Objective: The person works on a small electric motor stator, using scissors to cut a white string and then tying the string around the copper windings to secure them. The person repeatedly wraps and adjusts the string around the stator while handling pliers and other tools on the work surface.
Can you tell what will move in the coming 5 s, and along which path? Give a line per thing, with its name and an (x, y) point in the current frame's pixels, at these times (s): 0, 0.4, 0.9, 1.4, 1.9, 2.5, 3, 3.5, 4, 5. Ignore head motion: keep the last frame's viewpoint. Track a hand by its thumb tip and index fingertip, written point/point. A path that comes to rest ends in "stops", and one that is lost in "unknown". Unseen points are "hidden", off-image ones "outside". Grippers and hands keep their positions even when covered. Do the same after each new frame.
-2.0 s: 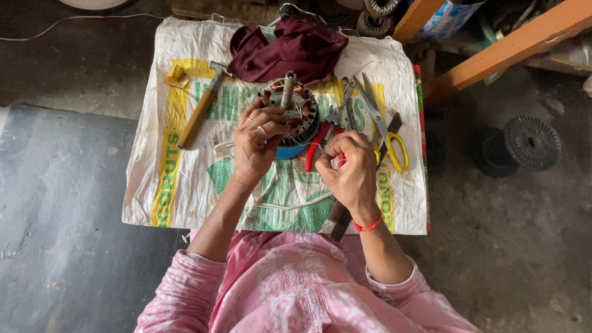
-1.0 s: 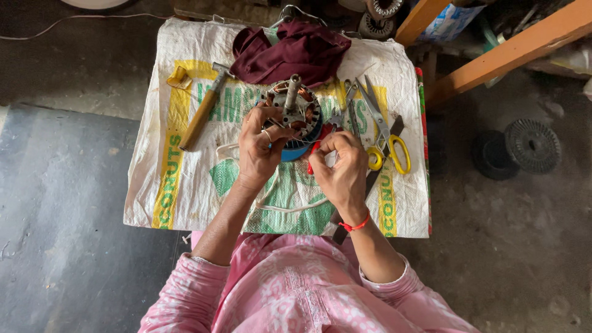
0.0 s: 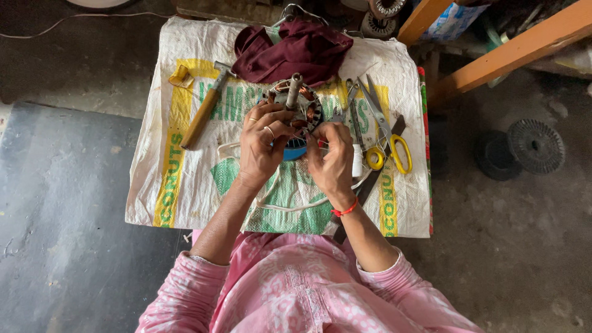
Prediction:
thin white string: (302, 135) (303, 117) (300, 100) (406, 129) (311, 128) (308, 128) (335, 116) (403, 95) (312, 129) (308, 120)
right hand: (311, 136)/(316, 140) (302, 123)/(310, 118) (300, 92)/(305, 98) (551, 117)/(541, 124) (320, 127)/(324, 122) (313, 122)/(318, 125) (361, 105)/(372, 109) (508, 66)/(502, 79) (313, 146)/(319, 144) (317, 129)/(321, 115)

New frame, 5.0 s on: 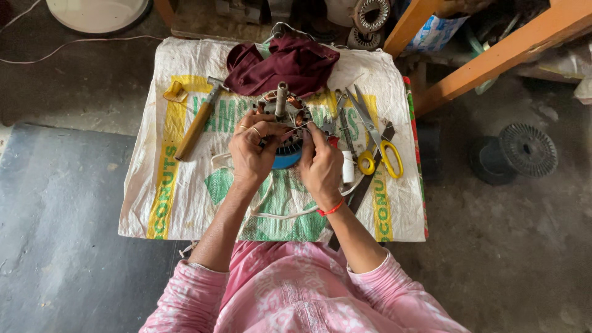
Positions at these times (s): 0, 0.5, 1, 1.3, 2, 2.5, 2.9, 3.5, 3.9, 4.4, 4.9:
thin white string: (298, 129) (297, 130) (303, 137) (324, 144) (322, 154) (303, 141) (306, 143) (332, 131) (332, 125) (329, 139) (372, 131)
right hand: (307, 137)/(310, 123) (306, 131)/(305, 126) (312, 140)/(311, 147) (364, 150)/(350, 157) (352, 166)/(360, 154) (302, 151)/(315, 143) (320, 156)/(324, 158) (378, 137)/(374, 124) (364, 127)/(358, 116) (361, 141)/(358, 123) (456, 122)/(457, 113)

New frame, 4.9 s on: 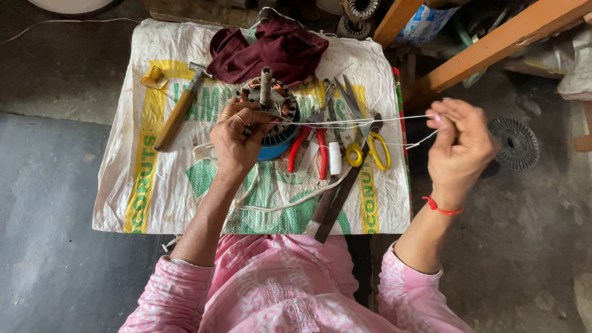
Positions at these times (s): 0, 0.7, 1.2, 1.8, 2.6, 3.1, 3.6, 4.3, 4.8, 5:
thin white string: (361, 121) (368, 136) (286, 122) (286, 121) (283, 116) (284, 120) (313, 126) (397, 146) (398, 148) (348, 131)
right hand: (446, 113)/(448, 103) (457, 85)/(464, 82) (297, 125)/(297, 119) (276, 149)/(292, 117) (290, 124)/(290, 119) (297, 127)/(297, 131) (356, 134)/(345, 133) (585, 219)/(512, 158) (547, 117)/(522, 95) (400, 94)/(408, 88)

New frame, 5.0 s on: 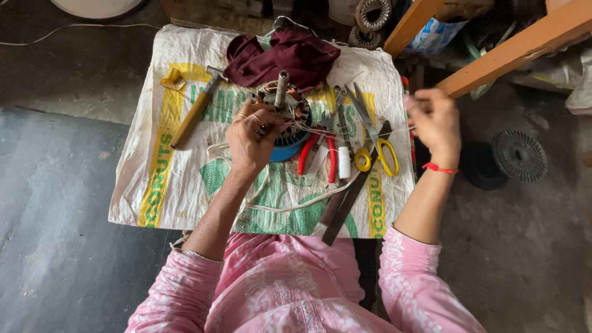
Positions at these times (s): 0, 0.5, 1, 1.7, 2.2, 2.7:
thin white string: (356, 135) (313, 127) (304, 127) (307, 129) (299, 126) (299, 123)
right hand: (407, 101)/(415, 95) (343, 120)/(349, 121) (294, 137)/(296, 135) (323, 143)/(324, 146) (302, 135)/(304, 135) (307, 127)/(307, 132)

